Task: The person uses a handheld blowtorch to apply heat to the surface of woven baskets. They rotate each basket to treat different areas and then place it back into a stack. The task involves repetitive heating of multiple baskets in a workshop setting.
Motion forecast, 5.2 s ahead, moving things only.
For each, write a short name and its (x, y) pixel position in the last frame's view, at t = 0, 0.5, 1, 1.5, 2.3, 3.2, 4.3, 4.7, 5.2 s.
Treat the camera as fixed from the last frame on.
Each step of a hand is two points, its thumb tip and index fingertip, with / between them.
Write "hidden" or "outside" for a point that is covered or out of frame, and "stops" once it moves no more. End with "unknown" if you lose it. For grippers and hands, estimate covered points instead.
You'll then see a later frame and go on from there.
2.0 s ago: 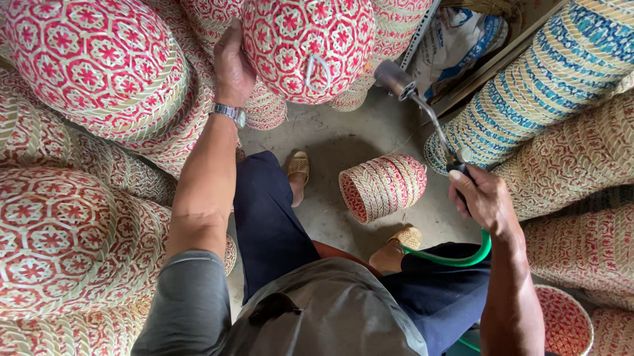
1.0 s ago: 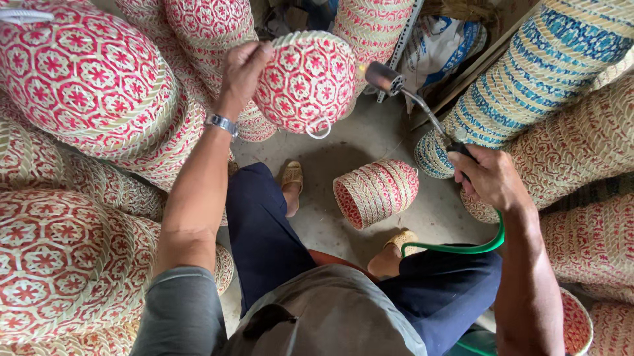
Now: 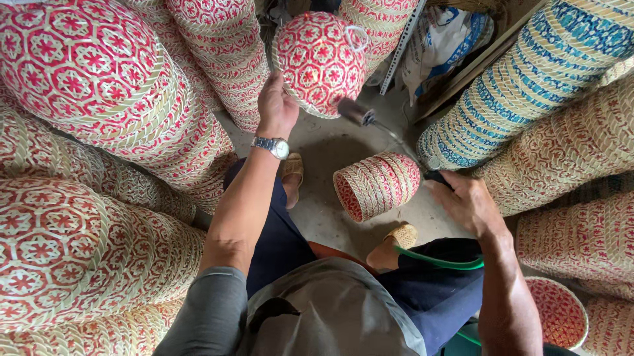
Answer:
gas blowtorch with green hose: (398, 140) (408, 130) (432, 124) (445, 106) (394, 143) (434, 110) (431, 91) (432, 87) (418, 95)
red patterned woven dome basket with white loop: (318, 64) (316, 56) (312, 49) (328, 82) (309, 64) (329, 81) (354, 96) (365, 144) (374, 168)
left hand: (275, 71)/(280, 64) (267, 69)/(272, 60) (255, 60)/(261, 51) (282, 74)/(290, 68) (272, 73)/(275, 69) (314, 103)/(319, 90) (362, 165)/(370, 150) (364, 167)/(355, 133) (327, 161)/(326, 158)
right hand: (431, 181)/(435, 177) (434, 181)/(440, 193) (452, 176)/(452, 196) (463, 151)/(464, 172) (425, 185)/(431, 197) (456, 160)/(462, 176) (404, 136)/(415, 144) (416, 143)/(425, 147) (422, 143)/(431, 152)

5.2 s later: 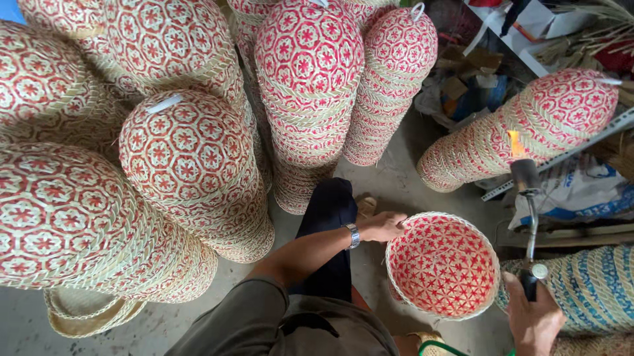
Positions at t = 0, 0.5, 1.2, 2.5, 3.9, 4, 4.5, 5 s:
gas blowtorch with green hose: (533, 232) (457, 221) (472, 236) (496, 264) (505, 271) (501, 247) (484, 243) (553, 270)
red patterned woven dome basket with white loop: (442, 265) (434, 161) (415, 128) (434, 145) (456, 189) (460, 198) (455, 199) (472, 233)
left hand: (403, 229)/(402, 226) (396, 185)/(391, 171) (391, 169)/(382, 153) (414, 180)/(407, 173) (418, 210)/(418, 195) (418, 215)/(421, 199) (410, 211)/(412, 193) (425, 258)/(427, 246)
right hand: (511, 277)/(513, 290) (466, 270)/(465, 274) (468, 290)/(475, 294) (485, 320)/(479, 339) (484, 307)/(483, 319) (483, 289)/(487, 299) (472, 296)/(474, 301) (492, 284)/(493, 299)

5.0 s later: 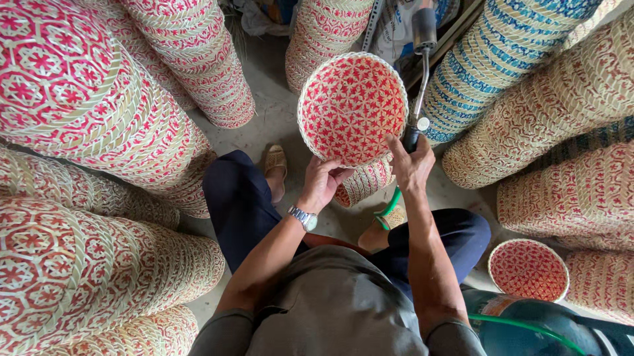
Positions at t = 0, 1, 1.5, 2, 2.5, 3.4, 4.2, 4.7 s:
gas blowtorch with green hose: (422, 89) (347, 137) (368, 129) (379, 126) (353, 138) (399, 109) (430, 93) (421, 97)
red patterned woven dome basket with white loop: (353, 109) (328, 96) (274, 75) (283, 78) (310, 83) (313, 86) (356, 143) (365, 177)
left hand: (337, 159)/(333, 148) (295, 126)/(290, 115) (271, 116)/(260, 106) (279, 124)/(268, 114) (294, 129)/(274, 113) (283, 120)/(273, 106) (306, 143)/(302, 131) (328, 154)/(323, 134)
right hand: (392, 137)/(403, 147) (372, 170)/(382, 174) (384, 174)/(393, 176) (400, 167)/(404, 172) (378, 169)/(386, 176) (418, 143)/(424, 156) (426, 140)/(431, 157) unknown

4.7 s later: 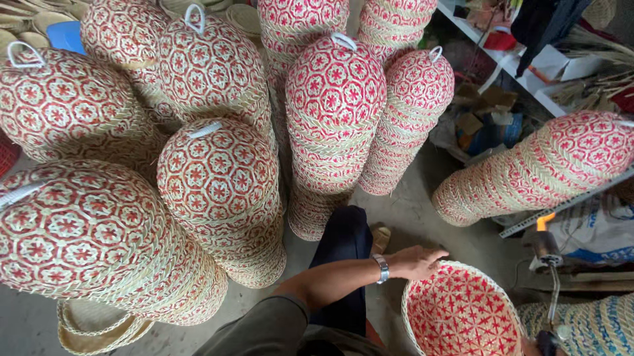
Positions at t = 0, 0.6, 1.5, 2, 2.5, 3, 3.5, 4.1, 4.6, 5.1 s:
gas blowtorch with green hose: (581, 299) (564, 294) (529, 294) (513, 292) (530, 278) (476, 284) (582, 289) (572, 315) (558, 310) (528, 246)
red patterned woven dome basket with white loop: (462, 314) (447, 305) (443, 195) (439, 181) (448, 192) (445, 192) (452, 173) (416, 65) (413, 77) (408, 77)
left hand: (442, 267)/(449, 249) (439, 291)/(448, 290) (407, 171)/(409, 173) (398, 166)/(407, 165) (417, 176)/(417, 179) (415, 173)/(417, 176) (417, 156)/(417, 146) (383, 66)/(376, 62) (399, 69)/(374, 62) (423, 65)/(418, 42)

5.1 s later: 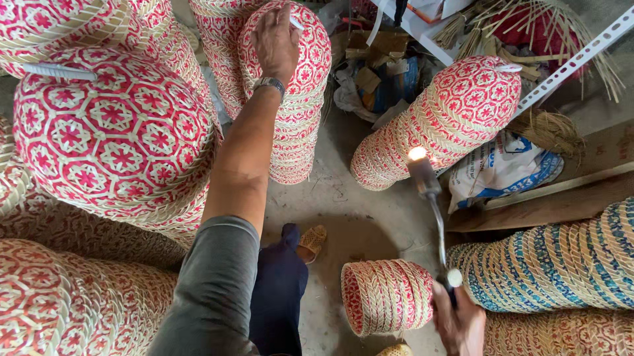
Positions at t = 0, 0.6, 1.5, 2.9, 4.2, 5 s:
gas blowtorch with green hose: (440, 232) (361, 121) (464, 234) (459, 256) (428, 277) (459, 311)
short stack of nested red woven baskets: (388, 297) (388, 297) (388, 297) (385, 271) (386, 320) outside
red patterned woven dome basket with white loop: hidden hidden hidden hidden (353, 297) (379, 235)
left hand: (300, 32)/(285, 2) (297, 27)/(285, 8) (336, 172)/(348, 147) (360, 280)/(357, 279) (384, 298)/(379, 300) (358, 231)/(363, 215)
right hand: (436, 283)/(437, 282) (366, 157)/(371, 169) (455, 288)/(448, 302) (445, 304)/(449, 310) (388, 311)/(411, 318) outside

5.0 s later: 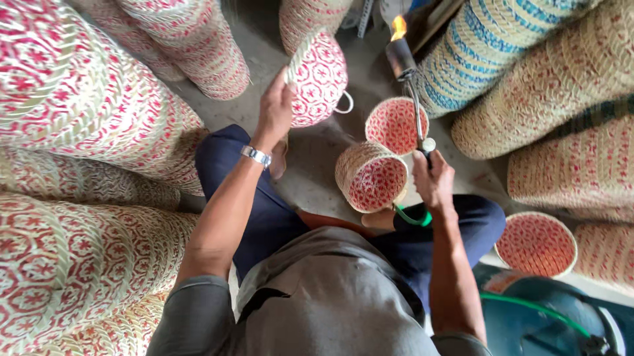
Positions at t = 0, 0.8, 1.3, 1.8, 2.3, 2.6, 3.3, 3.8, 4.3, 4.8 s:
gas blowtorch with green hose: (416, 109) (393, 114) (375, 123) (392, 117) (388, 111) (392, 108) (377, 111) (388, 103) (369, 135) (394, 117)
red patterned woven dome basket with white loop: (316, 79) (274, 56) (265, 42) (272, 44) (278, 70) (278, 67) (294, 73) (291, 69) (281, 48) (282, 43)
left hand: (294, 84)/(292, 69) (202, 46)/(221, 44) (199, 57)/(220, 44) (196, 40)/(215, 29) (234, 40)/(229, 65) (228, 39)/(228, 68) (266, 77)/(273, 67) (253, 78)/(259, 67) (236, 67)/(242, 54) (226, 64)/(234, 54)
right hand: (415, 154)/(419, 166) (422, 157)/(430, 174) (405, 164)/(413, 176) (418, 163)/(423, 182) (422, 153)/(428, 171) (422, 152)/(429, 168) (404, 155)/(415, 156) (410, 152)/(417, 154) (403, 167)/(414, 176) (419, 157)/(423, 178)

